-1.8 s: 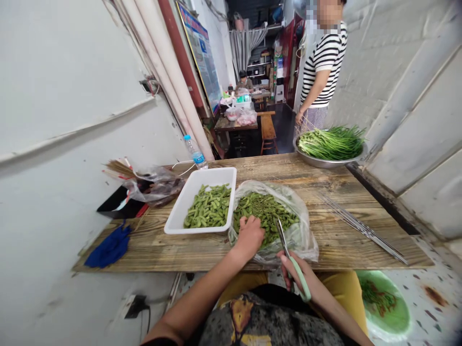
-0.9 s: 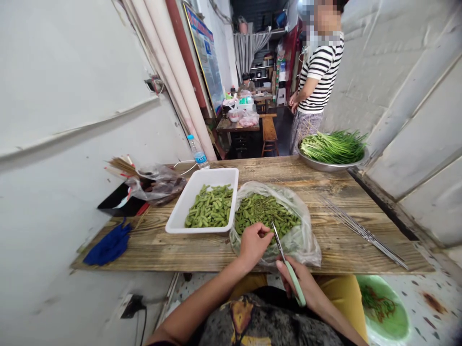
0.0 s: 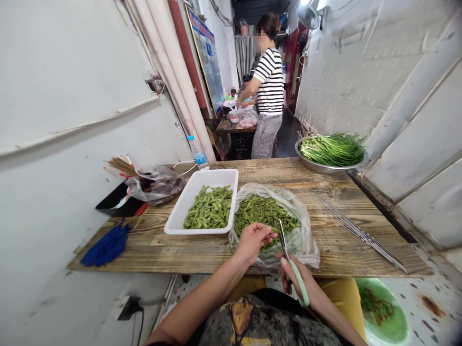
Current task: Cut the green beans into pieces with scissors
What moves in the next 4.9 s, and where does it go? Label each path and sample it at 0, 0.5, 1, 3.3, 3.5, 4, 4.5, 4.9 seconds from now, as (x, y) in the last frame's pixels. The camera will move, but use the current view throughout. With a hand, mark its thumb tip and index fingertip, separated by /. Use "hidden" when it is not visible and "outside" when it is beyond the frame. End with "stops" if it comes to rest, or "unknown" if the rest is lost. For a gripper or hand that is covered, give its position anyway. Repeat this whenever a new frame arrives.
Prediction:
green bean pod: (274, 234) (253, 222) hidden hidden hidden hidden hidden hidden
left hand: (273, 227)/(267, 230) (250, 217)/(247, 220) (260, 240)/(259, 247) (264, 234)/(263, 242) (231, 209)/(230, 203) (275, 235)/(276, 235) (272, 233)/(274, 240) (271, 229)/(267, 229)

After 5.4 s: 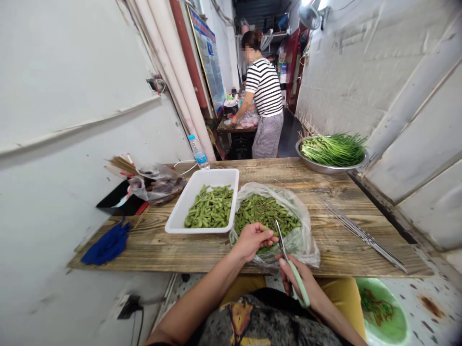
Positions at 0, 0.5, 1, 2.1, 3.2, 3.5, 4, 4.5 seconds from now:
left hand: (277, 232)/(270, 234) (236, 208)/(237, 201) (265, 228)/(265, 232) (264, 252)/(265, 249) (258, 232)/(262, 230) (257, 219)/(262, 207) (265, 224)/(262, 224) (274, 231)/(272, 231)

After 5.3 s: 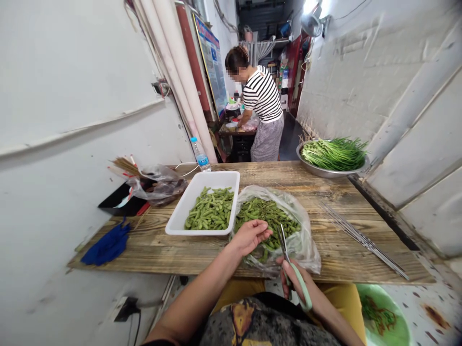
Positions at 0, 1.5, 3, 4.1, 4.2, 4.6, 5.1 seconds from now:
left hand: (270, 226)/(267, 226) (241, 210)/(241, 206) (275, 234)/(274, 239) (256, 214)/(256, 219) (257, 214)/(257, 217) (272, 235)/(273, 236) (274, 240)/(272, 241)

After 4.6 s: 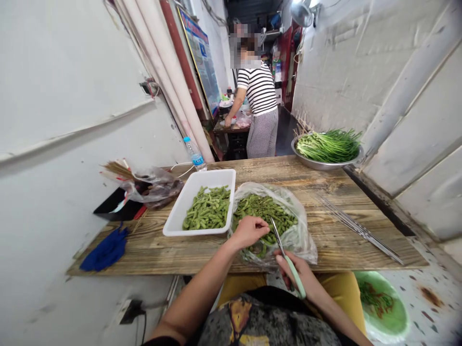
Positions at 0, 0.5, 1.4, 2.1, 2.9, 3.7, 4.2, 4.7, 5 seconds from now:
left hand: (269, 230)/(270, 230) (271, 234)/(269, 235) (267, 224)/(263, 226) (263, 220)/(263, 219) (273, 235)/(271, 234) (272, 229)/(266, 228) (228, 204)/(225, 196) unknown

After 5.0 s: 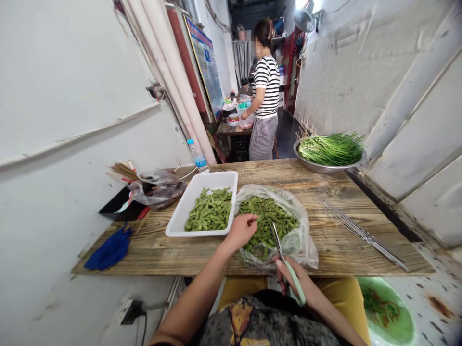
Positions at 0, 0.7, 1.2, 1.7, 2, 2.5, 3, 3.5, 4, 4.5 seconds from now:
green bean pod: (256, 220) (264, 226) (271, 237) hidden hidden hidden hidden hidden hidden hidden
left hand: (256, 223)/(260, 219) (270, 227)/(268, 228) (274, 233)/(270, 234) (234, 204)/(232, 200) (252, 213)/(251, 217) (251, 209)/(251, 207) (268, 227)/(268, 234) (269, 238)/(269, 245) (267, 224)/(265, 225) (276, 236)/(269, 235)

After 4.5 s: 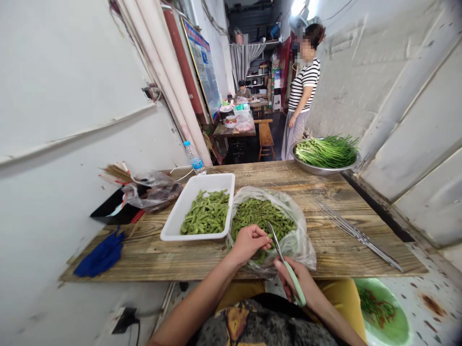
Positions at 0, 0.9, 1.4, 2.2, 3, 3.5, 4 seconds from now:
scissors with pale green handles: (284, 262) (292, 263) (296, 261) (287, 264) (284, 265) (280, 266) (283, 269)
green bean pod: hidden hidden hidden (268, 235) (265, 235) (230, 216) hidden
left hand: (273, 239)/(266, 238) (253, 229)/(254, 222) (273, 222)/(272, 225) (267, 237)/(269, 235) (274, 235)/(267, 238) (238, 215)/(235, 216) unknown
right hand: (275, 261)/(275, 270) (284, 259)/(279, 260) (287, 259)/(284, 259) (277, 265)/(278, 271) (275, 263)/(273, 268) (273, 263)/(271, 269) (275, 268)/(272, 270)

